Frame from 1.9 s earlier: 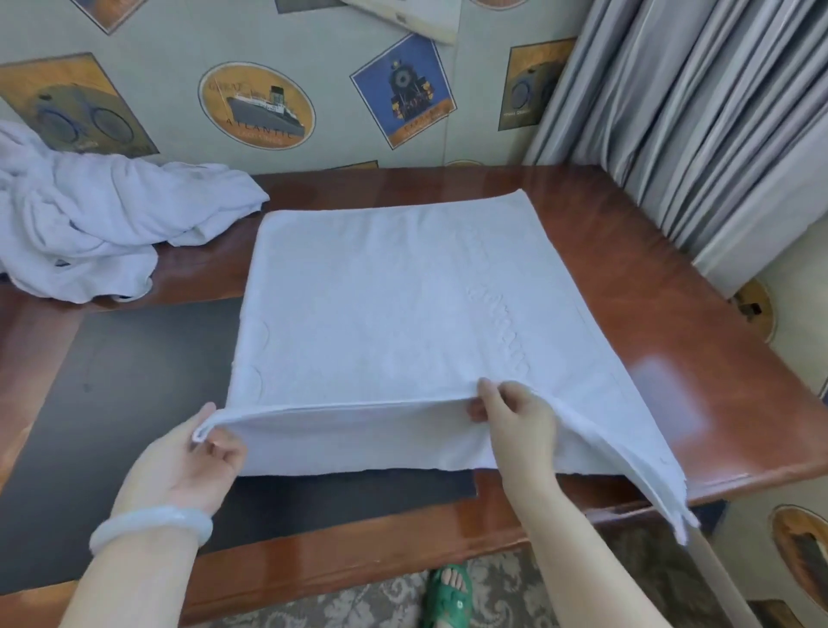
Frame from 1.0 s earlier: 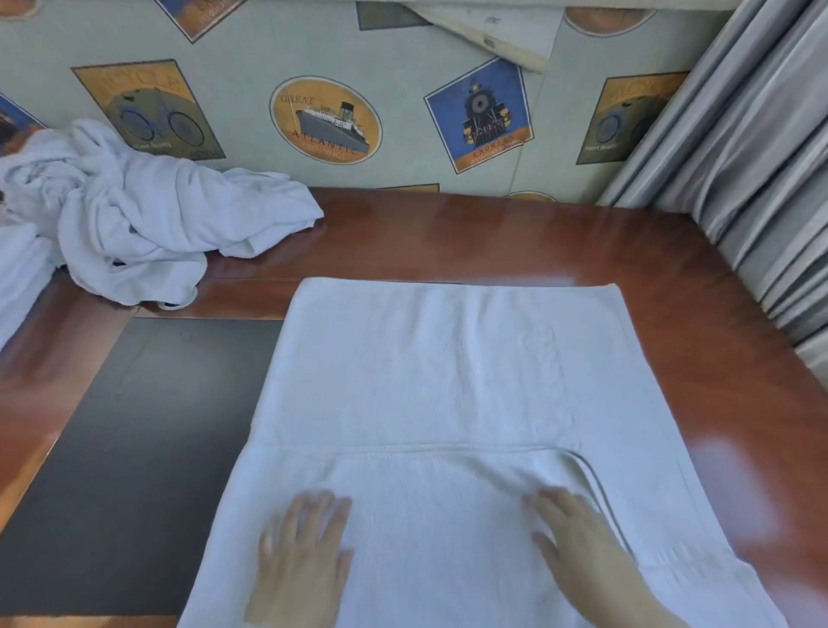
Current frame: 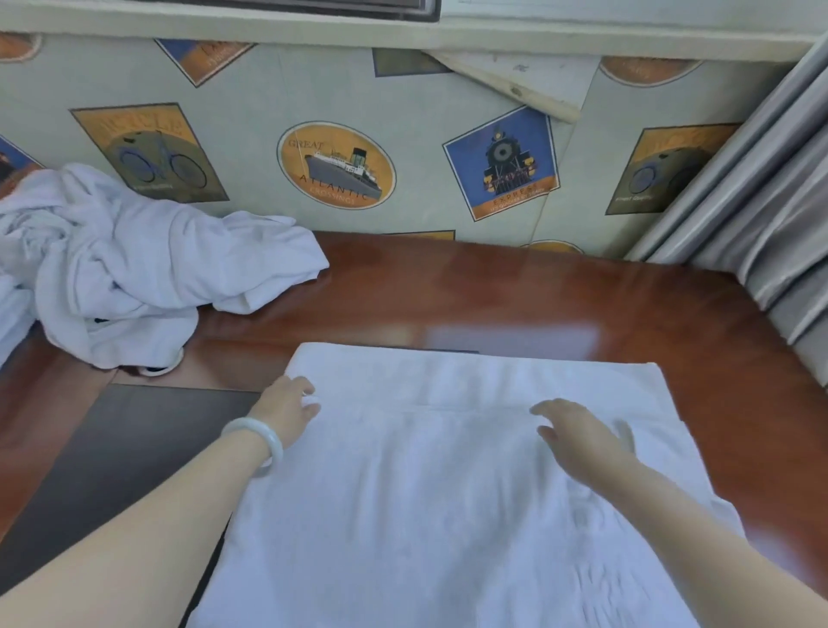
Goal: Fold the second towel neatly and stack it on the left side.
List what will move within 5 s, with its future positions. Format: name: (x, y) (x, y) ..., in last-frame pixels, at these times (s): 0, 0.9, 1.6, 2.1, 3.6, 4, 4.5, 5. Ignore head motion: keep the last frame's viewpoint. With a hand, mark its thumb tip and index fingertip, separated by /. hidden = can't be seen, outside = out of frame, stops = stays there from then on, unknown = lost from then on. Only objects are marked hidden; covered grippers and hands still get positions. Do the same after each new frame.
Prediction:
white embossed towel: (459, 492) (442, 416) (438, 412) (445, 417) (394, 454) (432, 468) (456, 485) (476, 479)
left hand: (312, 402)/(309, 391) (292, 397)/(286, 391) (286, 331)/(284, 335) (296, 348)/(294, 344) (216, 519)/(198, 558) (311, 479)/(309, 430) (451, 457)/(438, 425) (522, 460)/(511, 424)
right hand: (541, 424)/(532, 404) (517, 428)/(529, 414) (489, 352)/(494, 349) (458, 353)/(461, 336) (278, 397)/(285, 365) (319, 440)/(325, 398) (574, 497)/(575, 457) (652, 430)/(650, 411)

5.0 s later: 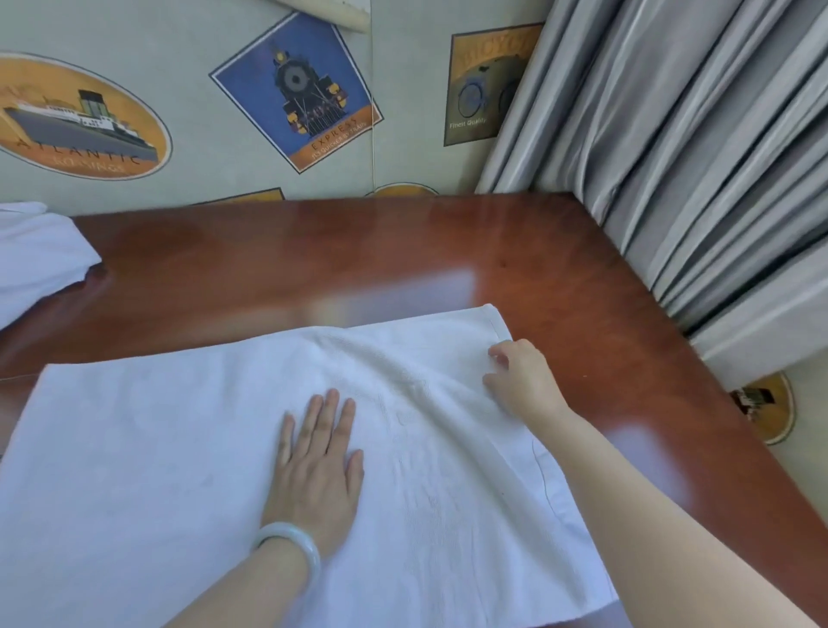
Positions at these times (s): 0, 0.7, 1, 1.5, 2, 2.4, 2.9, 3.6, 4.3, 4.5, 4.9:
white embossed towel: (304, 486) (303, 445) (304, 447) (307, 454) (307, 456) (309, 454) (307, 460) (303, 491) (337, 466) stops
left hand: (351, 450)/(344, 408) (350, 453)/(343, 413) (352, 456)/(344, 412) (350, 457)/(344, 412) (351, 457)/(345, 413) (350, 456)/(344, 412) (348, 455)/(344, 411) (267, 436)/(263, 390) (427, 465)/(425, 416) (427, 465)/(426, 414) (499, 467)/(516, 419)
right hand: (493, 376)/(492, 355) (482, 361)/(489, 348) (466, 351)/(480, 343) (467, 368)/(458, 368) (490, 307)/(481, 311) (497, 347)/(481, 328) (467, 345)/(462, 315) (453, 395)/(457, 358) (515, 480)/(533, 435) (509, 536)/(523, 476) (504, 462)/(518, 421)

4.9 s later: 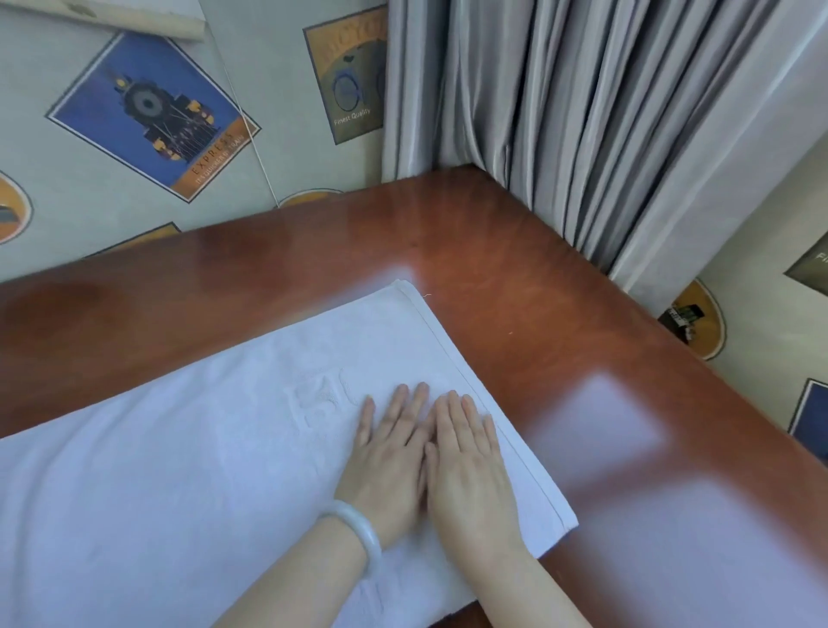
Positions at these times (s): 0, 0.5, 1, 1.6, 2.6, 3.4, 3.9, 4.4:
white embossed towel: (265, 479) (265, 479) (265, 479) (265, 479) (180, 499) (167, 473) (161, 471) (153, 495)
left hand: (426, 447)/(439, 393) (418, 329)/(414, 295) (335, 328)/(306, 303) (320, 512)/(296, 465) outside outside outside outside
right hand: (433, 440)/(442, 394) (453, 450)/(469, 406) (454, 451)/(471, 405) (437, 449)/(453, 398) (119, 473)/(134, 419) (131, 473)/(147, 414) (92, 476)/(129, 414) (43, 464)/(82, 402)

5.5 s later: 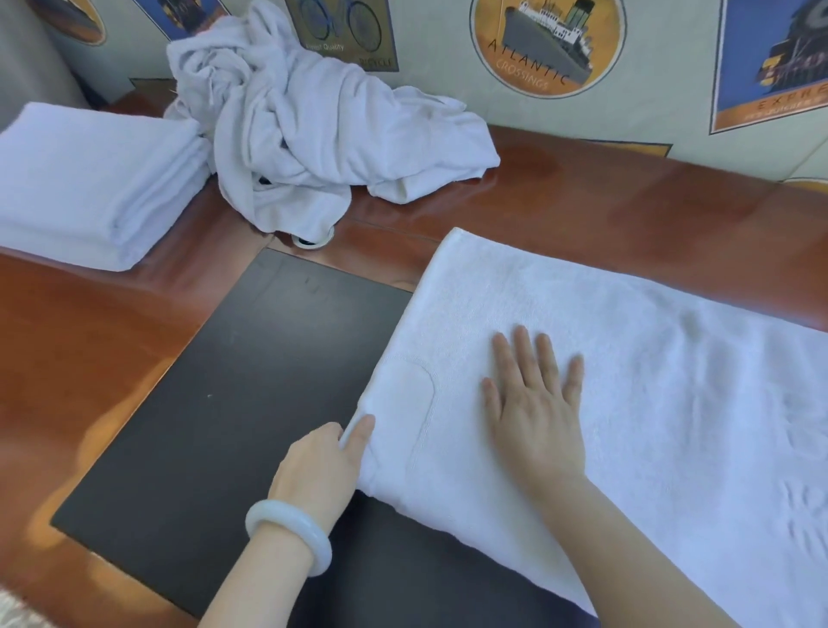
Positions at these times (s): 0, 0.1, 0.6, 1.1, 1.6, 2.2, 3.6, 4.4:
white embossed towel: (608, 421) (609, 422) (642, 453) (668, 473) (668, 473) (668, 473) (670, 453) (670, 454)
left hand: (361, 417)/(333, 459) (363, 413)/(334, 455) (439, 443)/(427, 410) (487, 421)/(469, 368) (704, 524)/(684, 454) (742, 497)/(706, 434) (723, 403)/(711, 345) (625, 297)/(637, 308)
right hand: (495, 376)/(508, 330) (496, 395)/(514, 354) (492, 461)/(504, 410) (694, 566)/(710, 499) outside outside outside (715, 460)/(743, 385)

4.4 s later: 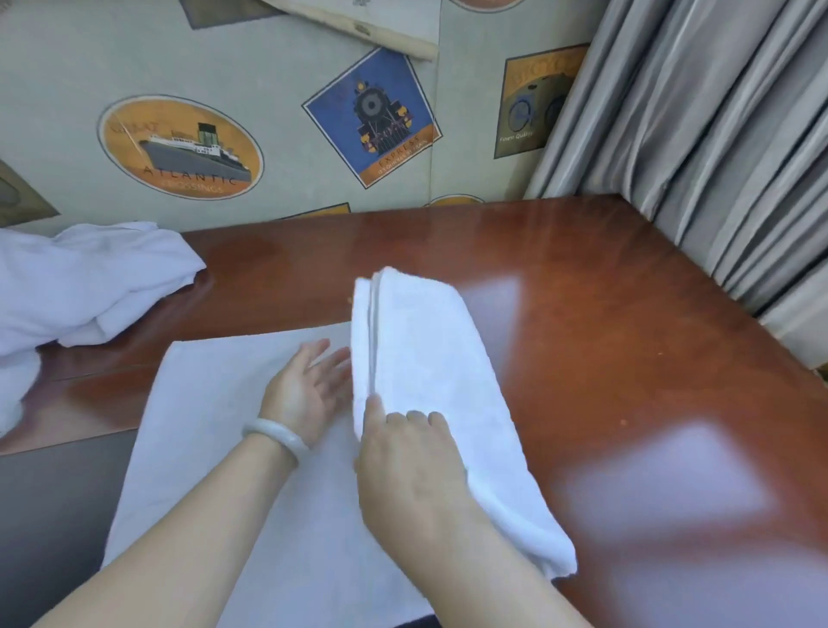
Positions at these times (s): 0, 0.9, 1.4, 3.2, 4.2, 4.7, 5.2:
white embossed towel: (343, 460) (332, 475) (302, 470) (311, 462) (318, 440) (329, 449) (322, 477)
left hand: (315, 343)/(336, 343) (355, 355)/(371, 326) (435, 418)/(418, 371) (449, 421)/(433, 379) (374, 347)/(361, 310) stops
right hand: (378, 442)/(376, 378) (443, 587)/(379, 551) (482, 478)/(477, 437) (461, 468)/(460, 423) (430, 284)/(444, 310) (411, 324)/(418, 298) (431, 336)/(453, 303)

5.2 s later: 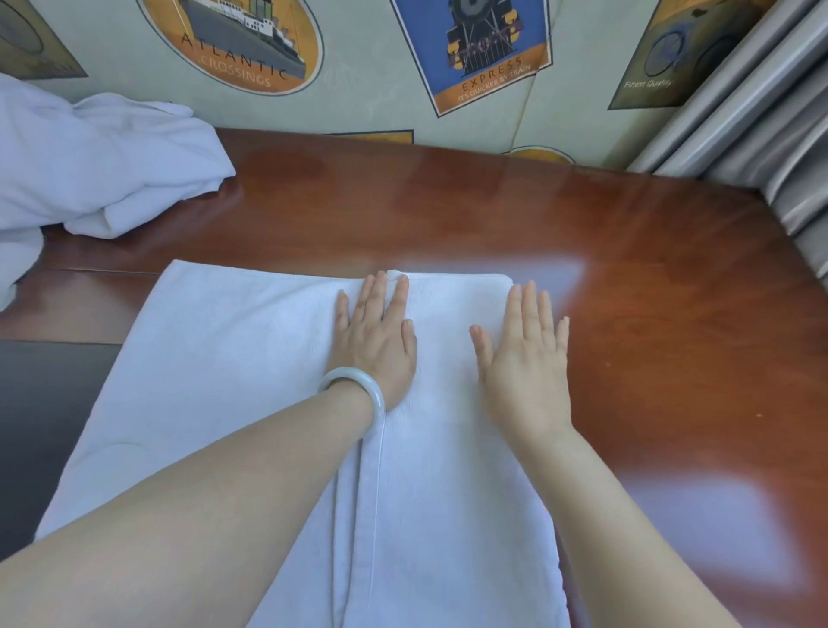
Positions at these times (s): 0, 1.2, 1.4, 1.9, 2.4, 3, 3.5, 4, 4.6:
white embossed towel: (323, 440) (323, 440) (323, 440) (323, 440) (318, 460) (392, 468) (419, 463) (327, 578) (312, 594)
left hand: (401, 319)/(398, 275) (444, 503)/(449, 427) (393, 484)/(407, 422) (235, 445)/(255, 392) (144, 424)/(99, 406) (447, 392)/(426, 343) (462, 402)/(545, 402) (286, 502)/(302, 416) (137, 521)/(93, 526)
right hand: (477, 326)/(514, 289) (464, 511)/(486, 447) (465, 513)/(485, 450) (332, 478)/(366, 422) (315, 477)/(346, 416) (506, 427)/(484, 414) (478, 513)/(522, 455) (444, 452)/(447, 404) (481, 460)/(503, 464)

